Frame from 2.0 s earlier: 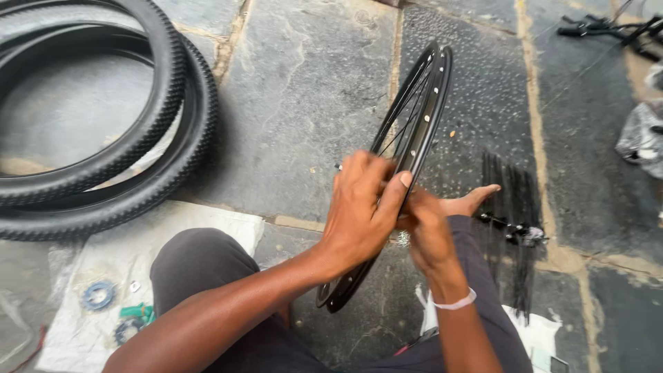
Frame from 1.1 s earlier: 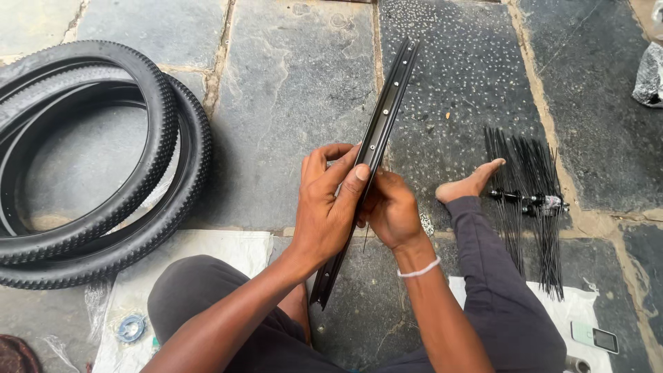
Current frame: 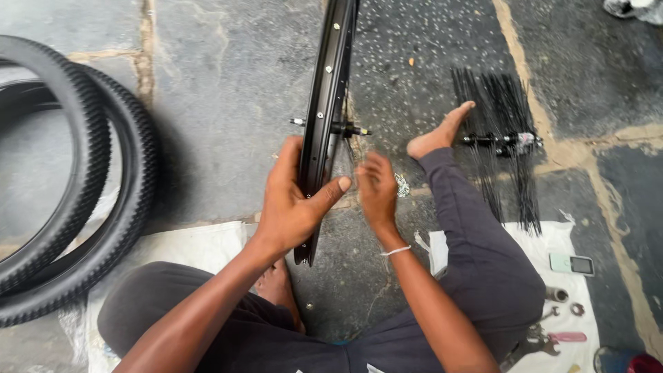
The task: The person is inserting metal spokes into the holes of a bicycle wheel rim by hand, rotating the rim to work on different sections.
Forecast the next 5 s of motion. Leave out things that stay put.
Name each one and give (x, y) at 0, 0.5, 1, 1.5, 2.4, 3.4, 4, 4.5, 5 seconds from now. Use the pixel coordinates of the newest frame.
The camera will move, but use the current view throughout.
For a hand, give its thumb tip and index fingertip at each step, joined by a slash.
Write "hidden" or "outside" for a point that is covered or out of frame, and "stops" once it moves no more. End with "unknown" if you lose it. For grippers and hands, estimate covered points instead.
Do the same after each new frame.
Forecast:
black spoked bicycle wheel: (326, 126) (314, 140) (311, 146) (315, 147) (309, 153) (313, 137) (305, 134) (308, 137) (296, 136)
left hand: (351, 178)/(327, 149) (345, 204)/(320, 184) (348, 195)/(325, 169) (358, 186)/(332, 158) (368, 192)/(349, 161) (302, 167)/(294, 130) (293, 172)/(281, 139) (325, 177)/(300, 156) (326, 191)/(296, 165)
right hand: (361, 175)/(373, 156) (403, 193)/(409, 191) (403, 181)/(403, 188) (371, 154)/(360, 146) (335, 168)/(324, 131) (326, 188)/(308, 148) (318, 169)/(296, 139) (347, 189)/(333, 185) (318, 155)/(325, 165)

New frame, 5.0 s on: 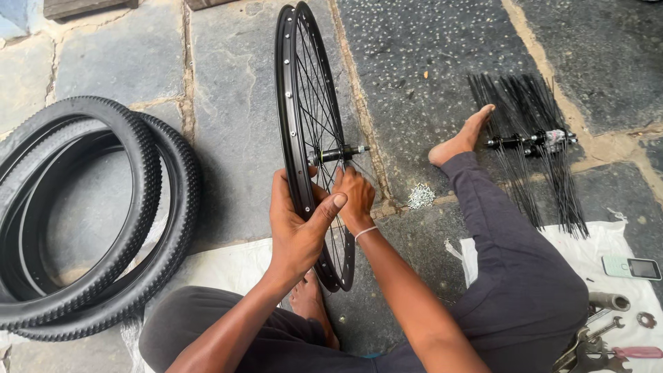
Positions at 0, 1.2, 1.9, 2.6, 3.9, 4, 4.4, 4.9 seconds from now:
black spoked bicycle wheel: (316, 153) (303, 155) (316, 158) (323, 152) (318, 153) (318, 155) (315, 155) (323, 138)
left hand: (341, 198)/(313, 176) (337, 208)/(313, 201) (360, 188)/(347, 175) (332, 167)/(328, 168) (308, 172)/(305, 142) (307, 171)/(303, 142) (306, 169)/(298, 138) (340, 181)/(313, 157)
right hand: (341, 171)/(348, 180) (433, 206)/(438, 202) (335, 186)/(311, 142) (357, 159)/(350, 153) (335, 169)/(317, 164) (338, 183)/(318, 166) (336, 169)/(313, 155) (337, 166)/(330, 149)

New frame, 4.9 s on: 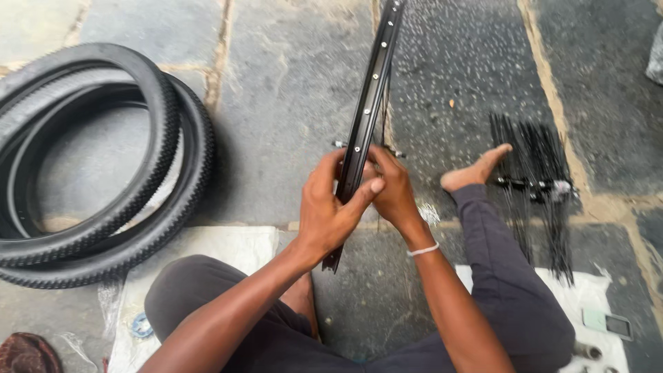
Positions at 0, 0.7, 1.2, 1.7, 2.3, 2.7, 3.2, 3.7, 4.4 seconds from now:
black spoked bicycle wheel: (362, 140) (364, 153) (362, 153) (374, 156) (373, 154) (366, 160) (369, 162) (366, 152) (352, 165)
left hand: (377, 184)/(352, 155) (394, 194)/(366, 186) (396, 204)/(372, 198) (412, 207)/(391, 200) (413, 194)/(394, 190) (414, 190)/(396, 182) (418, 196)/(402, 184) (359, 172)/(355, 142) (346, 174)/(341, 147)
right hand: (364, 169)/(361, 152) (430, 227)/(438, 225) (431, 224)/(438, 226) (428, 223)/(437, 221) (437, 193)/(430, 196) (397, 181)/(385, 148) (410, 176)/(409, 138) (378, 182)/(361, 156) (355, 192)/(348, 170)

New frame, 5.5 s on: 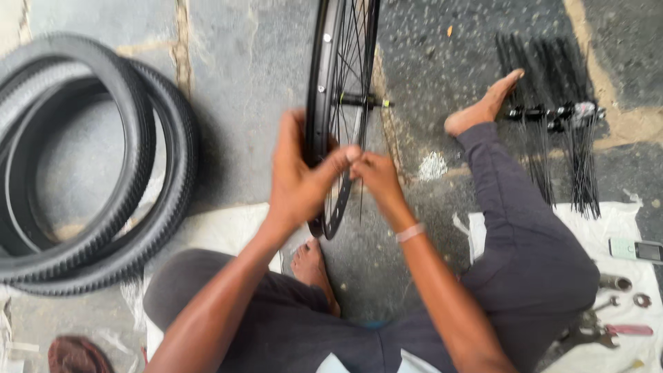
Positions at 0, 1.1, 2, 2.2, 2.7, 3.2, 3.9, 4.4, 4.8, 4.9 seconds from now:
black spoked bicycle wheel: (340, 102) (336, 93) (326, 104) (319, 117) (323, 107) (347, 115) (344, 121) (349, 118) stops
left hand: (352, 145)/(324, 125) (357, 142)/(334, 119) (355, 158)/(323, 134) (347, 167)/(317, 162) (349, 187)/(328, 171) (394, 154)/(363, 143) (410, 146)/(381, 130) (356, 103)/(347, 90) (353, 107)/(344, 78) (354, 108)/(346, 79)
right hand: (349, 160)/(347, 164) (361, 140)/(369, 133) (423, 186)/(432, 179) (451, 177)/(461, 169) (453, 162)/(455, 163) (439, 82)/(428, 82) (377, 120)/(358, 88) (385, 109)/(367, 106) (382, 108)/(360, 94) (383, 122)/(361, 98)

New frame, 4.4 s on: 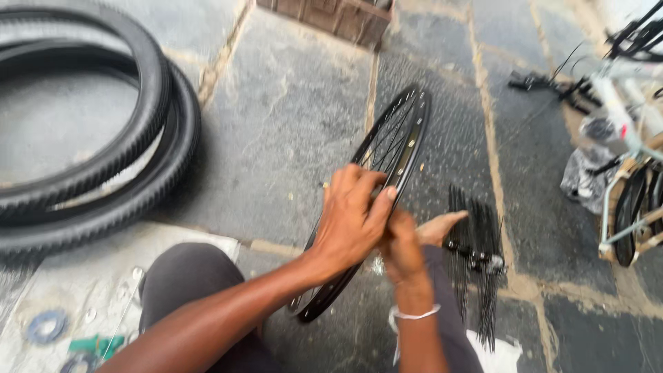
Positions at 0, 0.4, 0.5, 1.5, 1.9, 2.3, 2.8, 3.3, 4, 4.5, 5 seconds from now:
black spoked bicycle wheel: (368, 197) (371, 195) (370, 196) (370, 195) (371, 196) (369, 187) (379, 185) (372, 189) (380, 194) stops
left hand: (391, 190)/(382, 178) (386, 192)/(382, 169) (385, 192)/(382, 170) (385, 190)/(381, 167) (385, 189)/(380, 164) (365, 224)/(353, 177) (385, 234)/(367, 208) (378, 251)/(354, 228) (413, 241)/(399, 219) (419, 242)/(398, 227) (390, 203)/(384, 176)
right hand: (391, 202)/(375, 194) (390, 200)/(377, 184) (387, 211)/(377, 186) (390, 196)/(373, 183) (380, 199)/(370, 177) (391, 209)/(397, 199) (382, 281)/(392, 280) (392, 271)/(395, 267) (407, 217)/(402, 199) (404, 220)/(401, 192) (388, 212)/(375, 196)

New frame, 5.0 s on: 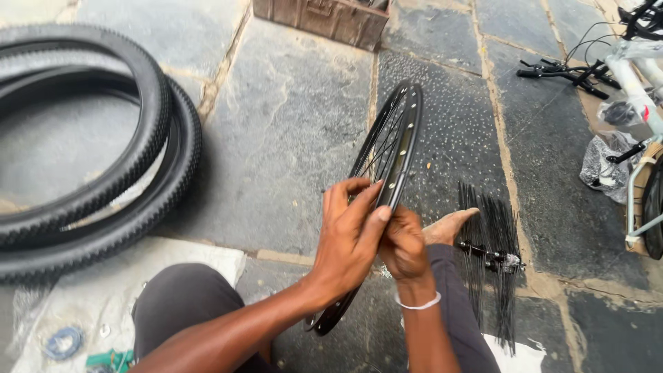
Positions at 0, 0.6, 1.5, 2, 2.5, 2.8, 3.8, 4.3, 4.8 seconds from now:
black spoked bicycle wheel: (373, 202) (367, 205) (369, 196) (364, 195) (355, 199) (350, 197) (364, 195) (363, 192) (366, 201)
left hand: (384, 209)/(378, 181) (370, 238)/(358, 188) (347, 255)/(351, 193) (351, 265)/(324, 201) (370, 243)/(352, 225) (375, 245)/(357, 217) (358, 255)/(344, 226) (369, 257)/(359, 228) (370, 267)/(359, 247)
right hand: (387, 217)/(373, 201) (374, 232)/(366, 195) (377, 213)/(369, 184) (372, 187)/(358, 187) (356, 243)/(346, 242) (343, 218)/(346, 222) (401, 268)/(410, 260) (410, 271)/(413, 265) (403, 292)/(407, 282)

